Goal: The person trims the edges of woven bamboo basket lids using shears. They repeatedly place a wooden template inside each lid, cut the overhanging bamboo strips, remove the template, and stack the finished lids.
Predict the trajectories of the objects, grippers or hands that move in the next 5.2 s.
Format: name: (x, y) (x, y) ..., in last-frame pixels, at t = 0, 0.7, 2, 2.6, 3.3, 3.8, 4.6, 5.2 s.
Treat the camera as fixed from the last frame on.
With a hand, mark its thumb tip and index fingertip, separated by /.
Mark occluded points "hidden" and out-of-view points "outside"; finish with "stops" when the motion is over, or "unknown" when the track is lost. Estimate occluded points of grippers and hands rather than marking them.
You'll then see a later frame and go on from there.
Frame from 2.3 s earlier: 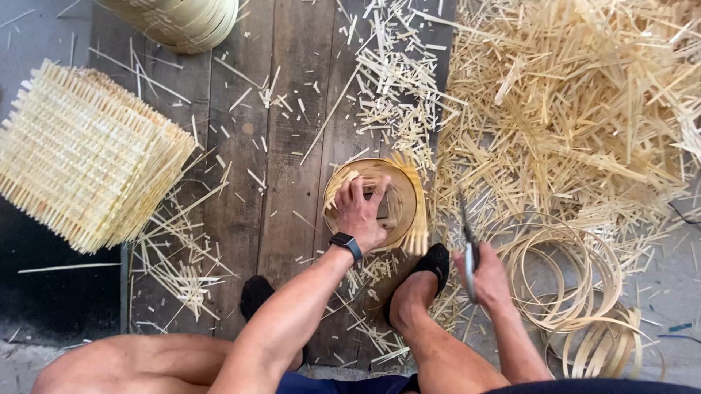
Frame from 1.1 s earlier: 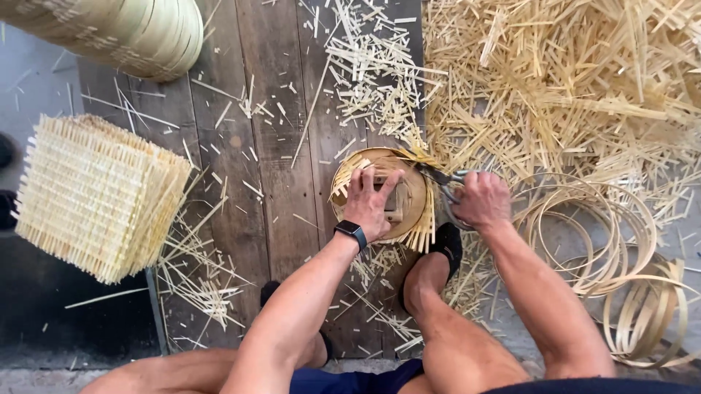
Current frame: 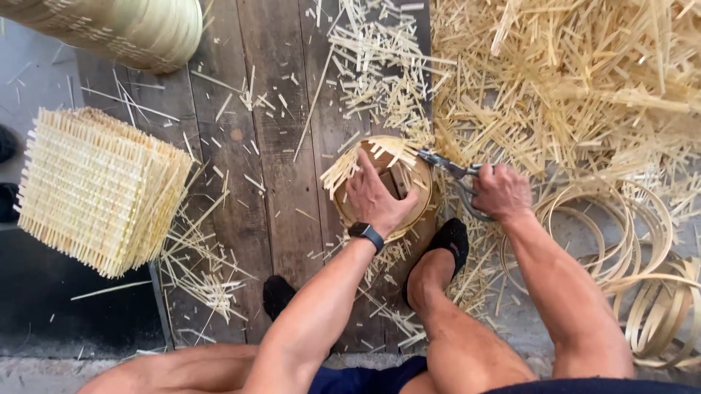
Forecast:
large metal shears: (456, 171) (436, 169) (447, 179) (456, 181) (458, 175) (454, 172) (459, 178) (484, 155)
left hand: (414, 189)/(356, 147) (408, 212)/(393, 177) (408, 201)/(367, 154) (402, 221)/(397, 161) (413, 195)/(376, 157) (407, 218)/(403, 172) (397, 230)/(410, 210) (401, 232)/(412, 217)
right hand: (478, 178)/(489, 178) (448, 180)/(472, 166) (453, 190)/(477, 176) (457, 173)/(471, 172) (468, 185)/(484, 173) (459, 178)/(482, 171) (468, 184)/(482, 174) (483, 171)/(506, 167)

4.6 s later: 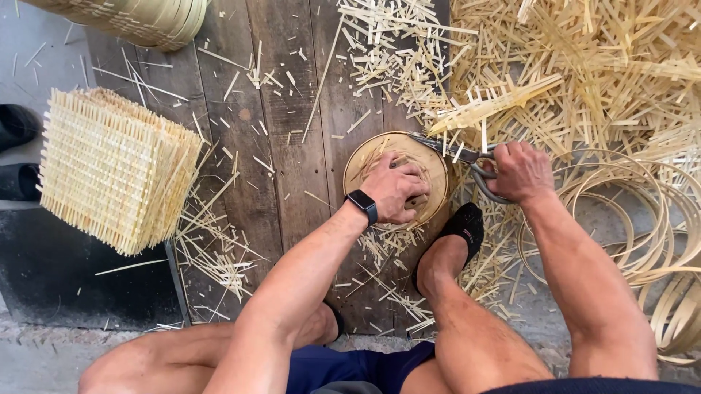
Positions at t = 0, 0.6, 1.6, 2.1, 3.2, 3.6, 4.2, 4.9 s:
large metal shears: (471, 156) (501, 133) (501, 124) stops
round wooden template with handle: (395, 180) (397, 181) (405, 191) (404, 189) (416, 163) (410, 172) (432, 159) (442, 169)
round woven bamboo lid: (395, 180) (397, 181) (405, 189) (404, 189) (416, 164) (408, 173) (409, 153) (400, 170)
left hand: (411, 212)/(425, 193) (415, 215)/(427, 199) (421, 138)/(416, 136) (359, 177)/(353, 171) (401, 201)/(405, 196) (384, 196)/(384, 192) (398, 179)/(390, 151) (364, 155)/(368, 152)
right hand: (488, 165)/(505, 155) (506, 152)/(532, 147) (448, 177)/(452, 177) (455, 187)/(464, 192) (455, 190)/(452, 193) (460, 178)/(483, 163) (421, 187)/(452, 148) (453, 188)/(456, 172)

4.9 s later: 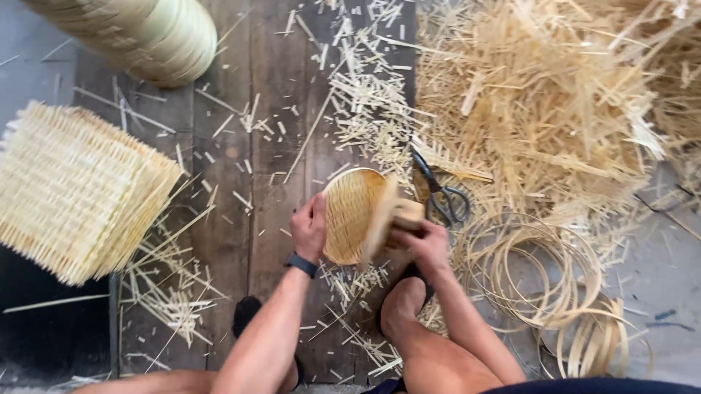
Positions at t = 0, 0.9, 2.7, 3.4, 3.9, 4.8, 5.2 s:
round wooden template with handle: (389, 218) (422, 226) (398, 213) (383, 206) hidden hidden hidden
round woven bamboo lid: (352, 216) (313, 204) hidden hidden hidden hidden hidden
woven bamboo mat for a lid: (66, 192) (66, 192) (66, 192) (34, 200) (352, 223) (360, 207) (355, 206)
left hand: (320, 198)/(321, 196) (348, 247)/(346, 228) unknown
right hand: (399, 235)/(400, 221) (448, 247)/(432, 231) (417, 232)/(406, 218) (417, 226)/(408, 211) (426, 225)/(412, 219) (402, 221)/(408, 210) (397, 219)/(408, 206)

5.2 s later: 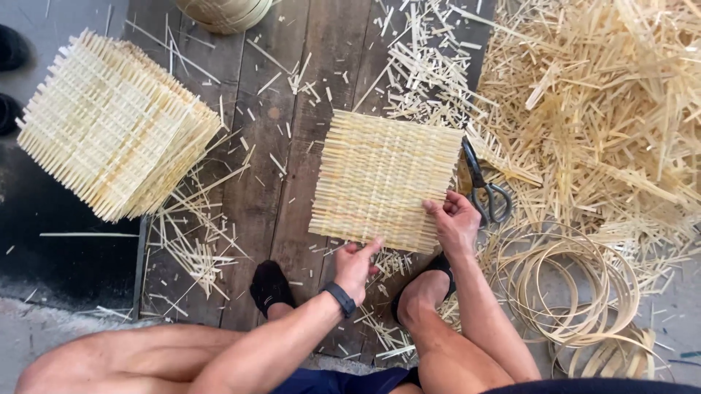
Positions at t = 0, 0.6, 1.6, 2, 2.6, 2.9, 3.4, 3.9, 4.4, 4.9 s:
thin bamboo hoop: hidden hidden (602, 230) (493, 337) (448, 324) (410, 212) (380, 223) (382, 181) (386, 178) (387, 177)
left hand: (375, 237)/(360, 240) (361, 233)/(359, 229) (451, 313)/(461, 307) (462, 331)/(488, 322) (376, 180)/(381, 244) (324, 157)/(350, 177) (342, 160)/(329, 180) (330, 158)/(329, 158) (338, 169)/(332, 165) (339, 170)/(333, 167)
right hand: (426, 201)/(439, 190) (473, 214)/(488, 209) (630, 278)/(652, 269) (529, 296)/(527, 277) (397, 247)/(384, 239) (473, 162)/(460, 164) (447, 179)/(449, 210) (435, 193)/(441, 189) (435, 188)/(443, 180) (435, 187)/(442, 183)

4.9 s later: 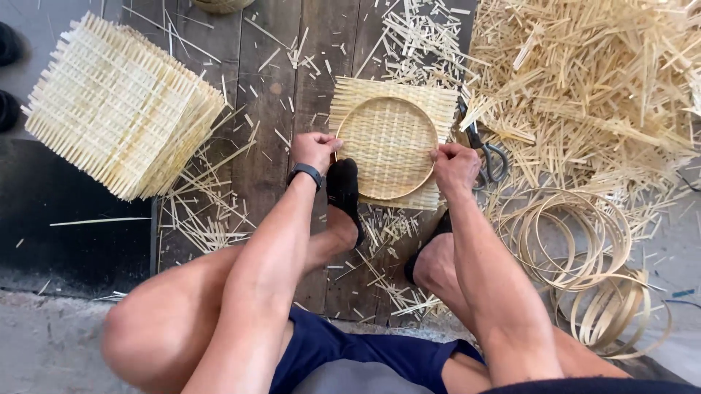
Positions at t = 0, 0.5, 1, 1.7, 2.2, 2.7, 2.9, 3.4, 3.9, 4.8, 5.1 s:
large metal shears: (478, 144) (478, 144) (478, 144) (478, 144) (478, 144) (463, 153) (463, 160) (487, 169) (466, 177) (457, 168) (447, 166)
round wooden template with handle: hidden hidden hidden hidden hidden (368, 170) (374, 166) (384, 165) (381, 164) (392, 170) (394, 174)
woven bamboo mat for a lid: (391, 143) (391, 143) (404, 137) (384, 162) (383, 147) (368, 170) (374, 166) (384, 165) (381, 164) (392, 168) (394, 174)
thin bamboo hoop: (387, 148) (387, 150) (396, 151) (384, 165) (382, 147) (368, 170) (374, 166) (384, 165) (381, 164) (392, 168) (394, 174)
left hand: (340, 143)/(334, 141) (340, 144)/(334, 143) (393, 101)/(395, 91) (388, 105)/(381, 116) (399, 124)/(394, 105) (349, 220)/(352, 201) (389, 196)/(369, 151) (401, 192)/(400, 134) (400, 193)/(383, 129) (382, 187)/(419, 149) (391, 194)/(423, 153)
right hand: (434, 151)/(440, 147) (434, 154)/(440, 150) (355, 196)/(361, 154) (409, 115)/(407, 119) (533, 138)/(532, 148) (465, 188)/(484, 167) (462, 186)/(473, 171) (458, 196)/(460, 200) (448, 191)/(464, 194) (469, 178)/(479, 180) (461, 175)/(471, 175)

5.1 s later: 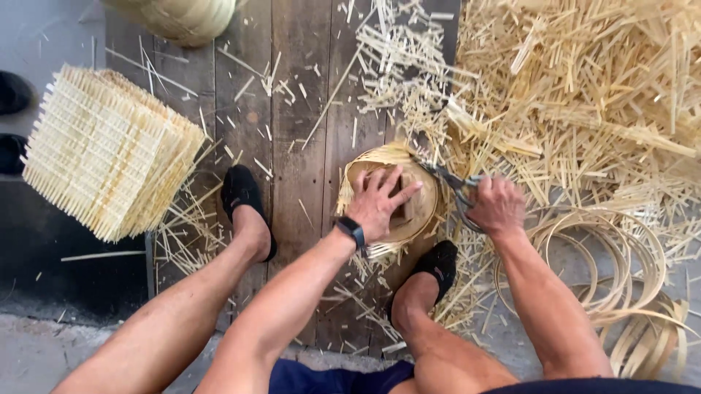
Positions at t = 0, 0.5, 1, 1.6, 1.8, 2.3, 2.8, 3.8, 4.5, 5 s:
large metal shears: (455, 183) (460, 183) (471, 179) (459, 181) (446, 174) (450, 183) (448, 176) (457, 184) (502, 161) (505, 156)
left hand: (388, 219)/(416, 176) (405, 216)/(376, 159) (392, 231)/(399, 166) (407, 210)/(364, 159) (402, 214)/(377, 159) (391, 225)/(394, 162) (389, 220)/(405, 168) (394, 232)/(395, 171) (395, 232)/(397, 175) (408, 163)/(402, 158)
right hand: (474, 190)/(486, 190) (480, 187)/(490, 187) (480, 188)/(497, 189) (469, 190)/(489, 183) (461, 188)/(481, 177) (457, 183)/(483, 175) (463, 185)/(480, 181) (477, 190)/(490, 193) (481, 185)/(517, 181) (436, 201)/(440, 200)

